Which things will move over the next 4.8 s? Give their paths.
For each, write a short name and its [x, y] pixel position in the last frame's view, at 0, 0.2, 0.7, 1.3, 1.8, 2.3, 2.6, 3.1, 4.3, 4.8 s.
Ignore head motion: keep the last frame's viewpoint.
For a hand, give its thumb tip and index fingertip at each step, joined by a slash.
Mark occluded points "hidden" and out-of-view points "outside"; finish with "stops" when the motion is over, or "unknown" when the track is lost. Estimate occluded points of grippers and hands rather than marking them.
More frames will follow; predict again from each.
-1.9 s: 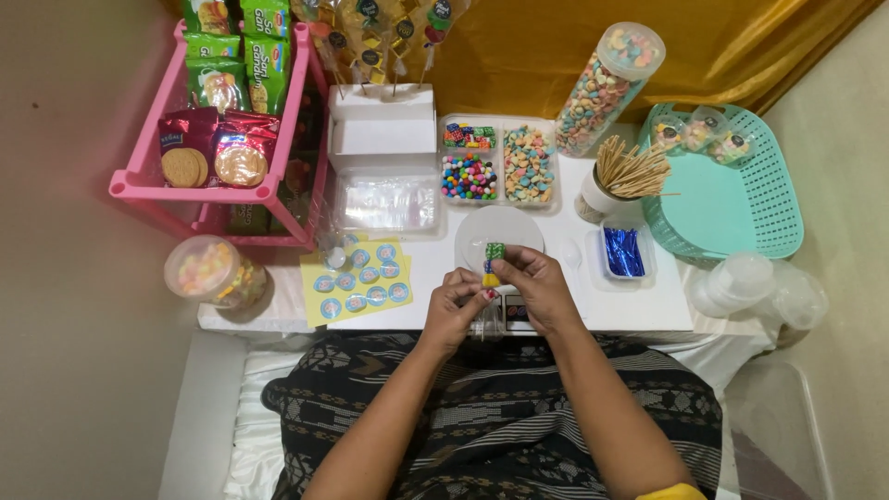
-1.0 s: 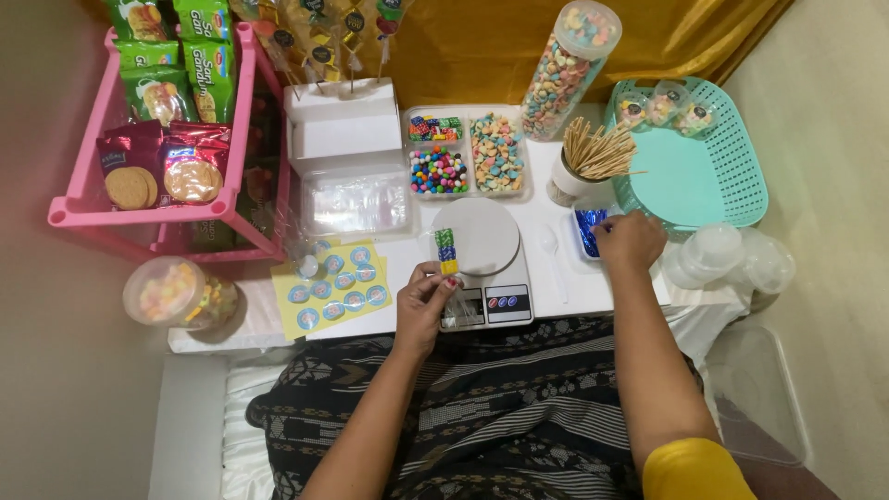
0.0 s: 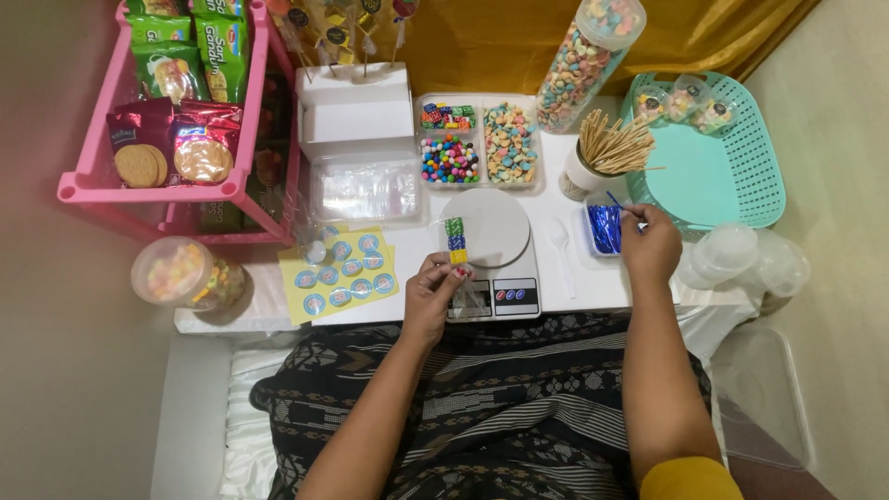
candy skewer in clear plastic bag: [457, 250] [457, 250] [463, 255] [481, 262] [478, 255] [470, 250] [468, 247] [462, 245] [470, 244] [472, 245]
blue metallic twist tie: [615, 203] [610, 207] [512, 235] [461, 269] [457, 268] [468, 266] [468, 264] [464, 262] [462, 270] hidden
left hand: [466, 270]/[471, 275] [468, 270]/[473, 273] [472, 269]/[476, 275] [482, 283]/[481, 277] [474, 273]/[461, 265] [469, 273]/[460, 275] [468, 266]/[455, 264] [464, 264]/[456, 263] [465, 270]/[459, 266] [461, 270]/[461, 269]
right hand: [627, 218]/[626, 213] [621, 222]/[620, 216] [531, 250]/[529, 237] [488, 274]/[489, 280] [481, 268]/[483, 277] [482, 274]/[477, 263] [481, 270]/[478, 261] [481, 272]/[481, 257] [465, 279]/[457, 277] [457, 281]/[456, 277]

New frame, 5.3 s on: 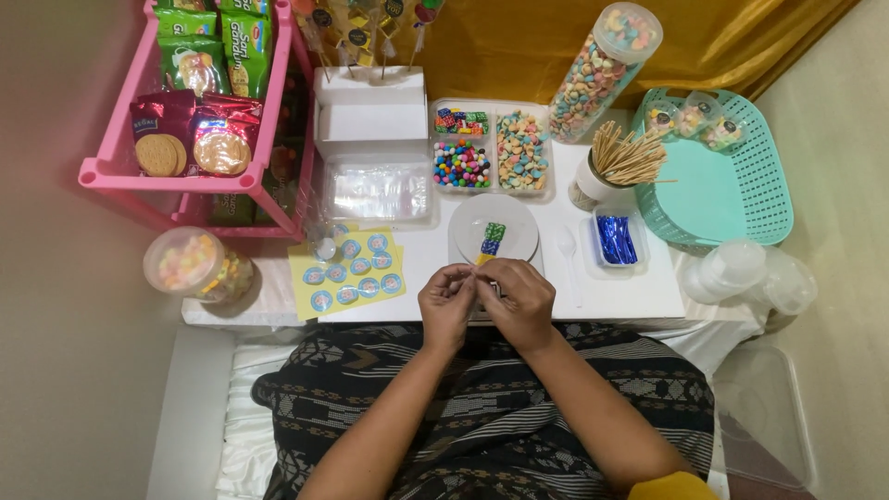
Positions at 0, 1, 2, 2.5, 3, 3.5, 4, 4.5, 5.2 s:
candy skewer in clear plastic bag: [489, 249] [481, 247] [470, 247] [462, 247] [472, 252] [483, 259] [487, 259] [489, 259] [476, 250]
blue metallic twist tie: hidden hidden [461, 268] [464, 269] [464, 274] [478, 279] hidden hidden hidden
left hand: [476, 277]/[472, 270] [470, 273]/[467, 266] [461, 268]/[462, 266] [454, 263]/[453, 263] [462, 269]/[461, 268] [474, 273]/[471, 278] [477, 275]/[472, 279] [478, 276]/[476, 266] [469, 267]/[469, 268]
right hand: [477, 270]/[475, 271] [476, 271]/[469, 270] [473, 268]/[474, 267] [477, 269]/[472, 280] [479, 263]/[473, 266] [479, 267]/[483, 267] [474, 280]/[482, 261] [481, 269]/[493, 243] [485, 256]/[512, 258]

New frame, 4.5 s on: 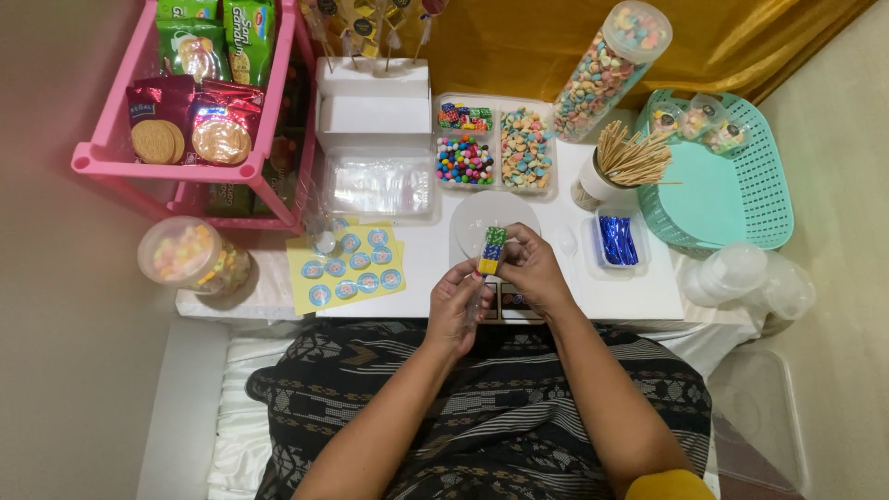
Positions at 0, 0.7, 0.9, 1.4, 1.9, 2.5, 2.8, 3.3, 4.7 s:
candy skewer in clear plastic bag: [490, 257] [477, 248] [475, 250] [479, 251] [481, 258] [488, 277] [489, 279] [477, 270] [433, 243]
blue metallic twist tie: hidden hidden hidden [479, 273] [483, 283] [487, 295] [488, 297] [479, 288] [443, 254]
left hand: [479, 274]/[477, 264] [470, 265]/[470, 266] [466, 267]/[466, 267] [469, 269]/[469, 270] [456, 256]/[458, 241] [487, 274]/[477, 259] [481, 273]/[472, 258] [463, 260]/[459, 254] [433, 242]/[428, 244]
right hand: [482, 267]/[495, 241] [487, 254]/[514, 257] [483, 254]/[509, 254] [483, 259]/[484, 252] [480, 265]/[486, 251] [504, 250]/[498, 243] [502, 252]/[501, 239] [475, 289]/[489, 238] [486, 280]/[480, 271]

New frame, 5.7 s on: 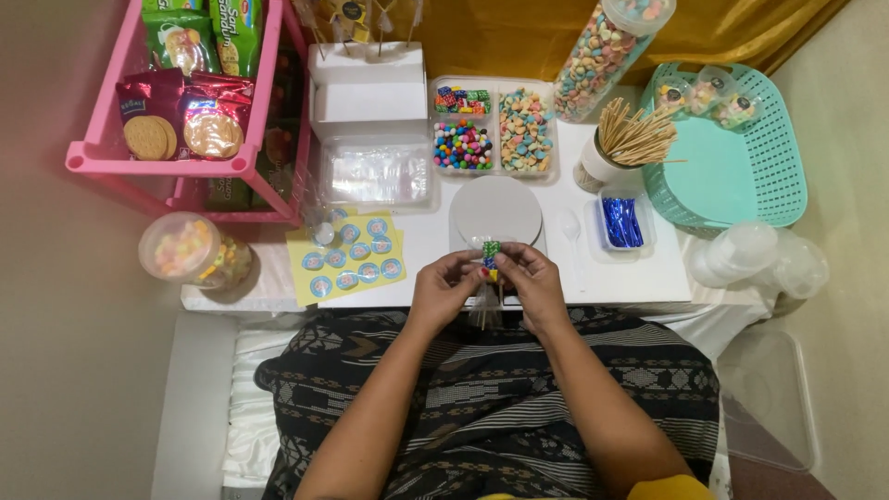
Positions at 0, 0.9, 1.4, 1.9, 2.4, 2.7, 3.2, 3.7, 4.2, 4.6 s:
candy skewer in clear plastic bag: [490, 267] [483, 273] [481, 267] [490, 236] stops
blue metallic twist tie: hidden [483, 291] [481, 286] [491, 250] [492, 248] [493, 251] [493, 251] hidden hidden hidden
left hand: [487, 272]/[481, 255] [466, 258]/[465, 252] [462, 253]/[461, 247] [474, 226]/[476, 220] [474, 226]/[476, 218] [472, 232]/[472, 221] [478, 234]/[477, 220] [488, 249]/[484, 225] stops
right hand: [496, 256]/[498, 247] [489, 263]/[492, 253] [489, 261]/[492, 246] [505, 222]/[510, 215] [502, 227]/[498, 214] [501, 230]/[498, 218] [503, 231]/[501, 217] [494, 241]/[495, 226] stops

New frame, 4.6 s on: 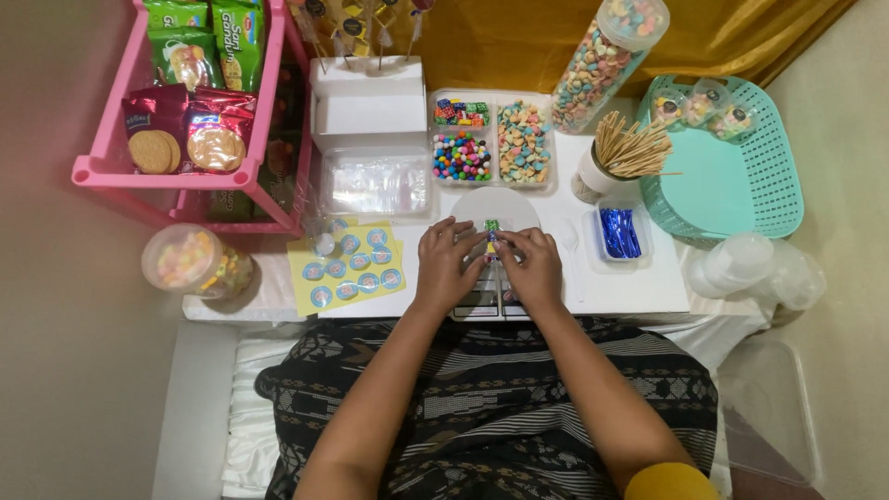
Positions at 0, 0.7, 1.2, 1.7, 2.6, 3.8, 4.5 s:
round blue logo sticker: [381, 256] hidden hidden hidden hidden [481, 249] [487, 246]
left hand: [486, 260]/[486, 236] [378, 238]/[371, 219] [387, 249]/[381, 239] [383, 249]/[382, 246] [391, 246]/[392, 248] [467, 251]/[471, 245] [479, 245]/[480, 232]
right hand: [496, 248]/[497, 236] [519, 273]/[536, 228] [510, 291]/[524, 232] [509, 289]/[526, 230] [525, 270]/[530, 219] [490, 255]/[489, 246] [493, 244]/[498, 227]

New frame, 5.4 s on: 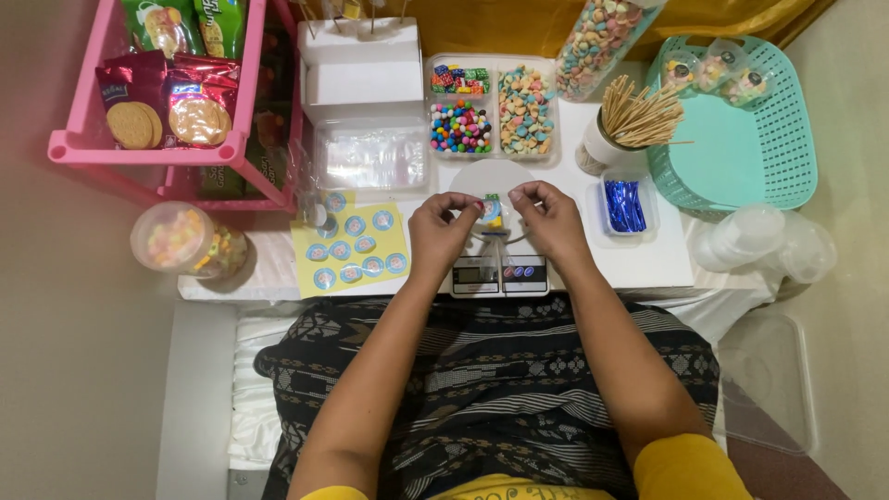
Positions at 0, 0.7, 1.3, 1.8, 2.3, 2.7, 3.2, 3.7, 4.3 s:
right hand: [514, 199]/[511, 197] [508, 198]/[506, 201] [510, 212]/[509, 214] [508, 213]/[508, 215] [507, 215]/[509, 217] [507, 216]/[507, 215] [504, 217]/[502, 209] stops

